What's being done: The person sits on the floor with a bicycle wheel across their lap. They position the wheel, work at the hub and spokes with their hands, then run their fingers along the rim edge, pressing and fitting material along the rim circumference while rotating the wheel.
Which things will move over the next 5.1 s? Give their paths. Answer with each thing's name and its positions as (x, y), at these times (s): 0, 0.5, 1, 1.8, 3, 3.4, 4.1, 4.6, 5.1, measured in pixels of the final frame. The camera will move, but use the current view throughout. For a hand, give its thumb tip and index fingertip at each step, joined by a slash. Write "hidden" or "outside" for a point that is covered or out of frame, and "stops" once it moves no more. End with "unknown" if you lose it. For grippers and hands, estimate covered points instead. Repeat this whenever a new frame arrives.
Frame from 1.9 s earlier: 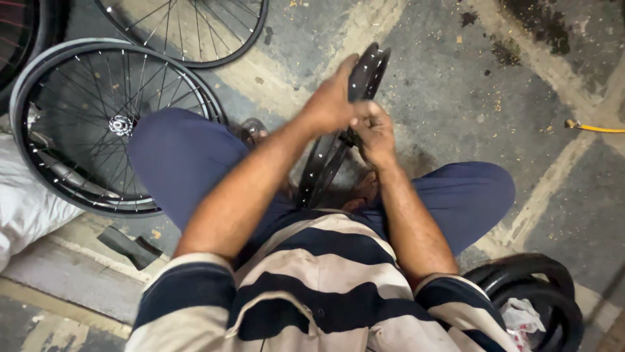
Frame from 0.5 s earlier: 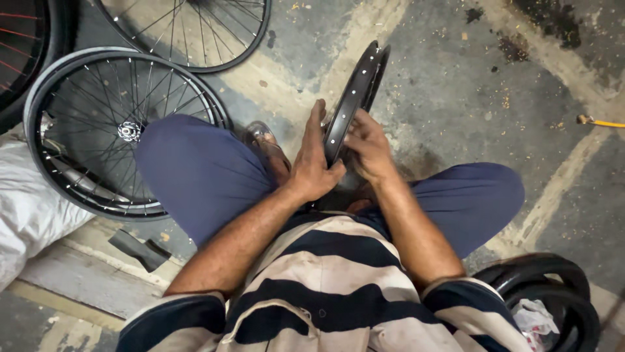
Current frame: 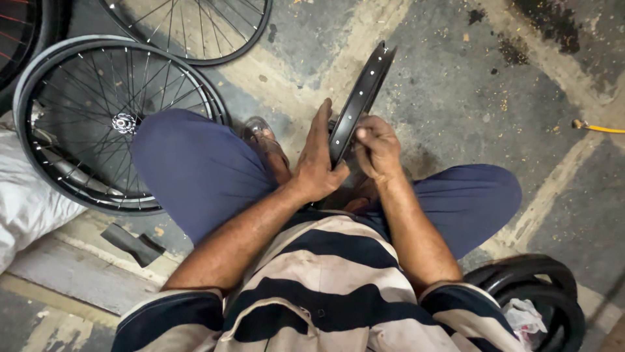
right hand: (353, 129)/(352, 117) (346, 129)/(350, 111) (367, 123)/(356, 117) (345, 135)/(346, 116) (355, 134)/(363, 126) (351, 132)/(343, 116) (334, 127)/(331, 109) (343, 132)/(345, 105) (352, 135)/(360, 125)

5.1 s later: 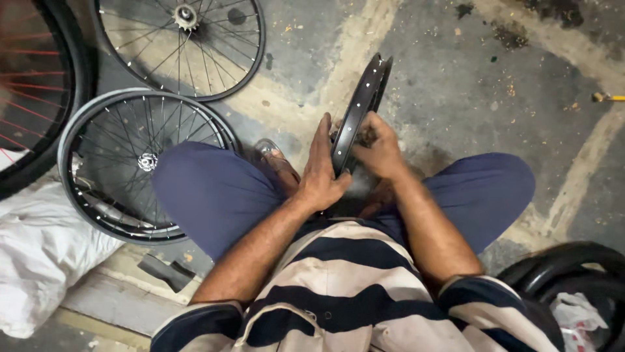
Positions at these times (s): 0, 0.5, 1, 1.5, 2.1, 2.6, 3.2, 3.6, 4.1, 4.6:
left hand: (346, 175)/(323, 119) (348, 174)/(321, 120) (359, 151)/(333, 95) (367, 160)/(342, 104) (366, 158)/(338, 104) (360, 111)/(345, 68) (340, 146)/(331, 122) (338, 148)/(328, 124) stops
right hand: (351, 143)/(357, 132) (358, 141)/(340, 131) (353, 141)/(340, 124) (357, 136)/(356, 126) (359, 140)/(352, 130) (354, 128)/(345, 121) (343, 123)/(336, 119) (330, 139)/(329, 119) (335, 138)/(333, 120) (336, 135)/(337, 124)

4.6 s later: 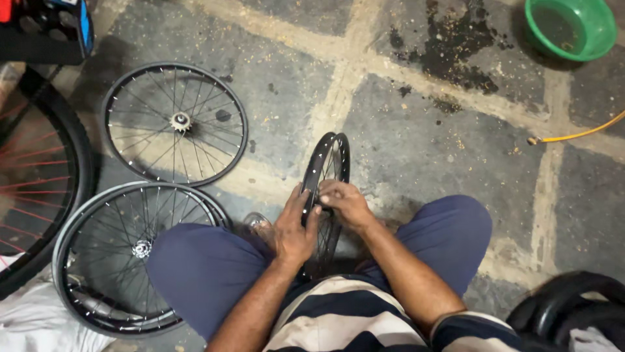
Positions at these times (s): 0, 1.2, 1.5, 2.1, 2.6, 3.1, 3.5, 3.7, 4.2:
left hand: (316, 209)/(305, 191) (323, 207)/(299, 184) (316, 207)/(295, 184) (316, 208)/(292, 185) (316, 207)/(293, 182) (324, 210)/(295, 184) stops
right hand: (316, 199)/(316, 190) (327, 193)/(326, 185) (317, 199)/(317, 189) (310, 198)/(304, 185) (309, 194)/(316, 186) (324, 200)/(315, 186) (326, 197)/(330, 186) (329, 195)/(332, 186) (330, 200)/(334, 191)

